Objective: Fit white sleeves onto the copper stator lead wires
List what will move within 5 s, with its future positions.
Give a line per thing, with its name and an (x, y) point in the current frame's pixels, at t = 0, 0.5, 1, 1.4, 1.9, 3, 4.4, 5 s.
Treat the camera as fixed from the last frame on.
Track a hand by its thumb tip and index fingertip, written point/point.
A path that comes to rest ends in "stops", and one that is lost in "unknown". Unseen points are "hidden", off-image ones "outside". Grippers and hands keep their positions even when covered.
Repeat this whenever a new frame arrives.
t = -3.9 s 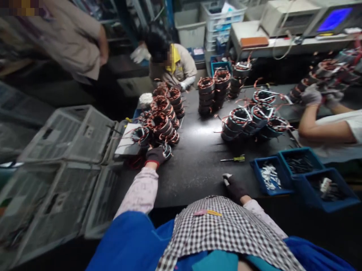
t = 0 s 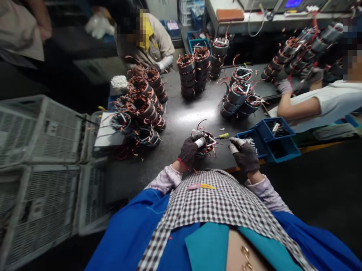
copper-wound stator with white sleeves: (203, 142) (205, 140) (205, 141) (205, 140) (202, 140) (215, 141) (204, 141) (210, 138)
bunch of black sleeves: (233, 147) (223, 144) (220, 142) (217, 144) (214, 144) hidden (213, 142) (223, 136)
left hand: (208, 139)/(207, 137) (209, 137)/(204, 135) (213, 138)/(208, 137) (212, 138)/(207, 136) (213, 141)/(209, 139) (217, 138)/(216, 136) (213, 134)/(206, 133) (217, 134)/(211, 133)
right hand: (229, 142)/(228, 139) (224, 143)/(226, 143) (220, 144)/(218, 144) (218, 144)/(215, 144) (211, 141)/(211, 148) unknown

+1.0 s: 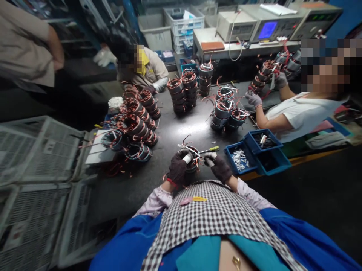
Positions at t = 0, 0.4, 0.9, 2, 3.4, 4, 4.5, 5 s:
left hand: (195, 155)/(191, 153) (194, 155)/(190, 153) (195, 157)/(193, 155) (198, 155)/(198, 153) (195, 150)/(191, 149) (200, 151)/(195, 150) (193, 150)/(186, 148) (194, 149)/(189, 148)
right hand: (204, 160)/(204, 160) (203, 160)/(201, 159) (197, 157)/(198, 164) unknown

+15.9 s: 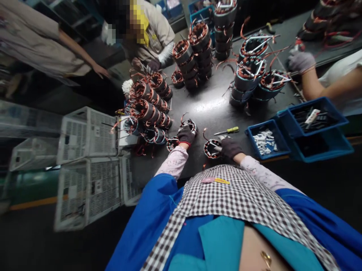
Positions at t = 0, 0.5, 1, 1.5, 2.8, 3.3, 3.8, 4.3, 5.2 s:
copper-wound stator with white sleeves: (213, 148) (214, 147) (214, 150) (216, 149) (217, 150) (215, 151) (216, 149) (215, 149) (174, 159)
left hand: (195, 132)/(190, 126) (218, 159)/(217, 155) (219, 160)/(219, 156) (219, 157)/(217, 155) (215, 153)/(216, 146) (219, 161)/(218, 153) (222, 159)/(220, 155) (222, 157)/(220, 153) (182, 165)/(181, 162)
right hand: (217, 147)/(219, 141) (210, 144)/(210, 141) (212, 147)/(210, 148) (209, 136)/(208, 140) (237, 146)/(239, 141) (258, 141)/(252, 137) (265, 139)/(265, 138) (222, 147)/(221, 144) (229, 131)/(227, 133)

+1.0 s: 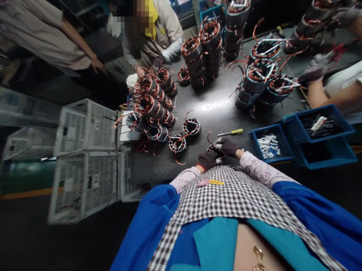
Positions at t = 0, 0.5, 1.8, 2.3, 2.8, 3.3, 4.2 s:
copper-wound stator with white sleeves: (217, 151) (220, 150) (220, 151) (218, 152) (219, 150) (218, 150) (176, 158)
left hand: (221, 161)/(221, 158) (221, 158)/(219, 156) (218, 154)/(219, 147) (222, 162)/(220, 154) (224, 161)/(222, 157) (224, 159)/(222, 154) (183, 165)/(182, 161)
right hand: (215, 148)/(213, 149) (214, 137)/(212, 141) (241, 149)/(242, 144) (261, 145)/(256, 141) (269, 143)/(269, 142) (225, 149)/(224, 145) (233, 133)/(231, 134)

